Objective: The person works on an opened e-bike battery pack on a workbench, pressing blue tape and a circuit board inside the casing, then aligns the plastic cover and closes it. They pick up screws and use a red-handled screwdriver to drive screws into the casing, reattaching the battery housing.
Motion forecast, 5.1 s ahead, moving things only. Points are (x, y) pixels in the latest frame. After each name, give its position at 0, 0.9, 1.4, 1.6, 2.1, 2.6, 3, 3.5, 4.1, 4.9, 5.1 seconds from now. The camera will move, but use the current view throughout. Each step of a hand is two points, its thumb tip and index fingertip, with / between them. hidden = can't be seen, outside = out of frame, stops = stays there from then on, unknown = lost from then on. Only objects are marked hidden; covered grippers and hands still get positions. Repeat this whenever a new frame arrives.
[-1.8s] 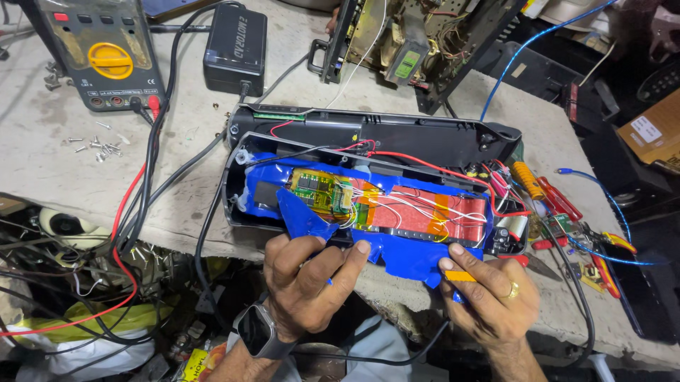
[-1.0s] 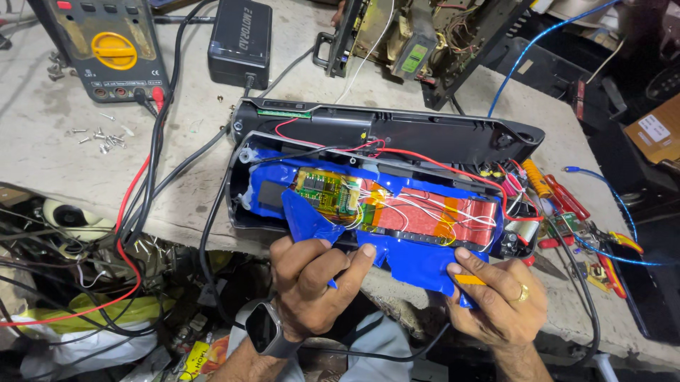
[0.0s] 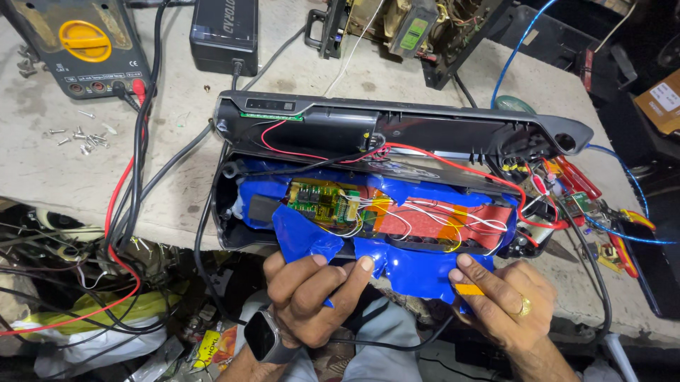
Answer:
open e-bike battery case with blue-wrapped cells: (374, 214) (372, 210) (379, 215) (386, 213) (384, 218) (369, 263) (376, 269) (377, 267) (382, 268) stops
black plastic battery cover: (395, 127) (403, 124) (403, 122) (407, 119) (409, 125) (385, 202) (392, 203) (385, 205) (386, 201) (390, 195) (381, 201)
flat orange blade: (471, 290) (468, 286) (474, 289) (481, 288) (482, 297) (463, 311) (468, 318) (465, 320) (472, 316) (479, 317) (479, 321)
left hand: (363, 264)/(378, 269) (351, 248)/(372, 253) (364, 252)/(385, 260) (369, 256)/(387, 260) (374, 293)/(398, 289) (372, 309)/(389, 287) (379, 312)/(388, 296) (389, 312)/(411, 293) (397, 309)/(410, 290) (393, 306)/(413, 293) (387, 311)/(405, 300)
right hand: (452, 277)/(470, 282) (448, 269)/(458, 273) (456, 278)/(468, 278) (460, 271)/(475, 278) (459, 281)/(476, 291) (448, 306)/(457, 303) (448, 307)/(463, 313) (433, 333)/(462, 308) (437, 333)/(462, 308) (439, 337)/(467, 312) (438, 341)/(467, 317)

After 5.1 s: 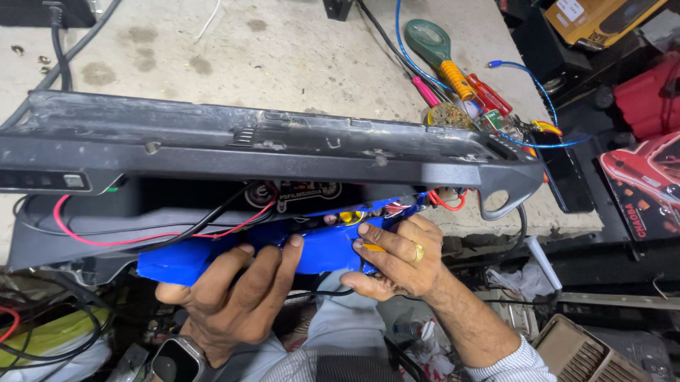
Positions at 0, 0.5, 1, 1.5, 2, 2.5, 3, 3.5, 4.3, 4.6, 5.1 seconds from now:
open e-bike battery case with blue-wrapped cells: (271, 221) (280, 218) (261, 178) (274, 167) (271, 162) (262, 171) (259, 176) (275, 164) (267, 176) (269, 172) (284, 168)
black plastic battery cover: (253, 151) (260, 138) (256, 66) (265, 67) (258, 69) (246, 77) (241, 82) (259, 71) (243, 93) (244, 92) (259, 80)
flat orange blade: (373, 248) (375, 248) (381, 233) (388, 216) (385, 219) (375, 231) (376, 235) (384, 225) (383, 226) (383, 221) (394, 228)
left hand: (280, 261)/(294, 245) (289, 264)/(295, 240) (288, 245)/(300, 213) (287, 246)/(299, 213) (289, 236)/(298, 213) (282, 246)/(293, 218) (280, 255)/(290, 221) (291, 233)/(298, 212) (284, 239)/(296, 215) (283, 227)/(298, 210) (290, 233)/(301, 214)
right hand: (340, 276)/(360, 247) (337, 274)/(362, 246) (366, 235)/(371, 221) (370, 225)/(375, 212) (361, 228)/(371, 218) (358, 231)/(363, 221) (354, 240)/(361, 230) (362, 226)/(368, 215) (364, 223)/(369, 217) (362, 218)/(367, 212) (371, 224)/(376, 218)

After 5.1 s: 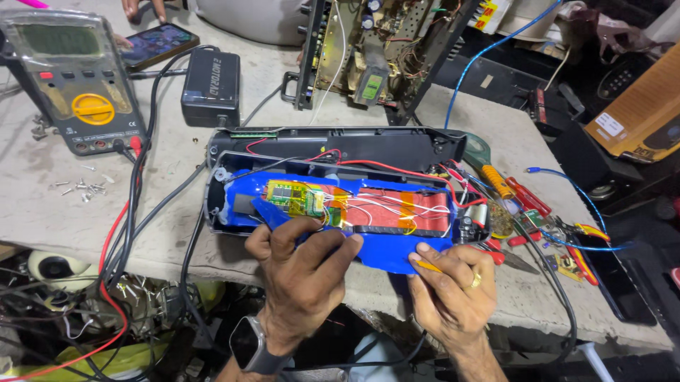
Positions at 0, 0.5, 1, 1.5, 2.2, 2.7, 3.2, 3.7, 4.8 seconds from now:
open e-bike battery case with blue-wrapped cells: (345, 208) (343, 201) (345, 203) (340, 204) (339, 201) (329, 207) (325, 214) (334, 208) (343, 205)
flat orange blade: (429, 266) (411, 246) (425, 246) (504, 202) (478, 237) (467, 253) (486, 265) stops
left hand: (343, 259)/(354, 240) (345, 250)/(349, 231) (346, 251)/(350, 235) (345, 250)/(346, 239) (331, 255)/(340, 233) (333, 263)/(338, 242) (336, 270)/(340, 250) (341, 254)/(349, 242) (342, 250)/(352, 238)
right hand: (410, 267)/(414, 259) (404, 257)/(407, 250) (406, 263)/(417, 249) (481, 215)/(483, 206) (528, 229)/(531, 225) (472, 265)/(478, 255) (507, 247)/(517, 242) (469, 242)/(455, 224) (437, 228)/(443, 211)

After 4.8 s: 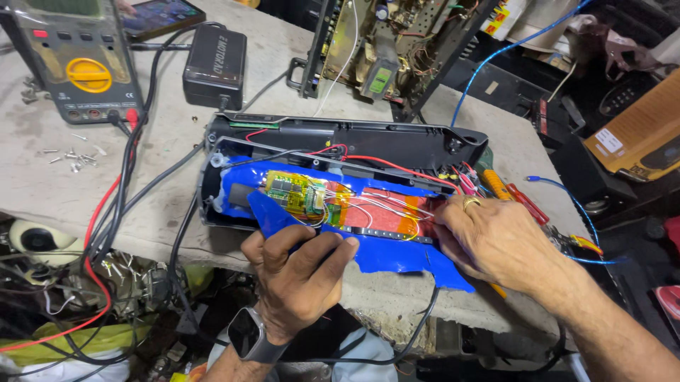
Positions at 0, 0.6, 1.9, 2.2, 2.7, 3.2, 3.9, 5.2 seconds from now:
open e-bike battery case with blue-wrapped cells: (342, 207) (338, 207) (345, 204) (346, 209) (339, 213) (337, 212) (311, 223) (291, 221)
black plastic battery cover: (346, 138) (346, 139) (353, 140) (356, 143) (346, 144) (344, 142) (324, 151) (318, 151)
left hand: (339, 256)/(351, 245) (340, 258)/(353, 247) (325, 262)/(336, 231) (263, 241)/(283, 207) (255, 248)/(266, 222) (255, 238)/(266, 228) (234, 254)/(235, 238) (190, 257)/(186, 236)
right hand: (440, 237)/(448, 221) (430, 231)/(441, 219) (432, 238)/(423, 219) (431, 250)/(421, 226) (423, 245)/(427, 233) (435, 248)/(435, 235) (425, 278)/(425, 255) (401, 306)/(413, 252)

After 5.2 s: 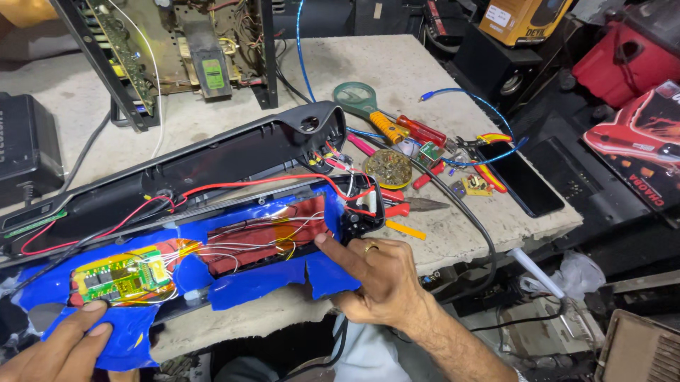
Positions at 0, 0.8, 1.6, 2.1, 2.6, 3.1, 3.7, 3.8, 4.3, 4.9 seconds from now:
open e-bike battery case with blue-wrapped cells: (197, 260) (187, 263) (207, 266) (217, 268) (212, 268) (215, 265) (221, 267) (222, 271) (214, 281) (202, 277)
black plastic battery cover: (186, 175) (185, 168) (188, 179) (185, 184) (184, 183) (191, 181) (200, 184) (200, 187) (195, 191) (188, 193)
left hand: (119, 344)/(99, 329) (71, 376)/(44, 354) (134, 352)/(116, 339) (145, 356)/(142, 338) (155, 351)/(152, 333) (160, 351)/(151, 333) (160, 333)/(159, 321) (155, 335)/(153, 323) (136, 339)/(131, 323) (111, 343)/(104, 326)
right hand: (341, 286)/(321, 233) (325, 278)/(310, 239) (371, 267)/(370, 220) (344, 282)/(358, 271) (339, 240)/(362, 221) (357, 220)/(373, 219) (355, 228)/(365, 228) (357, 230)/(367, 233) (366, 244)/(367, 239) (353, 258)/(355, 245)

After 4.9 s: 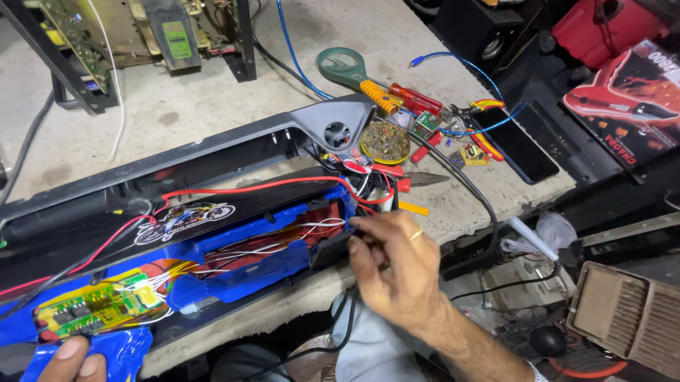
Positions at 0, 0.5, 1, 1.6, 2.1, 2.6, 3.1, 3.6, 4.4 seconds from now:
open e-bike battery case with blue-wrapped cells: (191, 271) (169, 255) (168, 257) (187, 255) (196, 268) (188, 250) (195, 232) (213, 221) (191, 210)
black plastic battery cover: (165, 180) (160, 152) (167, 144) (196, 139) (193, 151) (205, 136) (209, 127) (201, 127) (141, 143)
left hand: (97, 347)/(86, 330) (23, 370)/(26, 347) outside (56, 353)/(40, 355) (70, 353)/(60, 358) (48, 369)/(46, 350) (68, 338)/(62, 334) (97, 324)/(99, 315) (95, 308)/(79, 285)
right hand: (356, 239)/(359, 225) (330, 279)/(327, 271) (339, 301)/(325, 276) (332, 292)/(328, 277) (330, 290)/(330, 281) (332, 286)/(329, 268) (333, 278)/(325, 253) (336, 252)/(337, 241) (339, 241)/(357, 220)

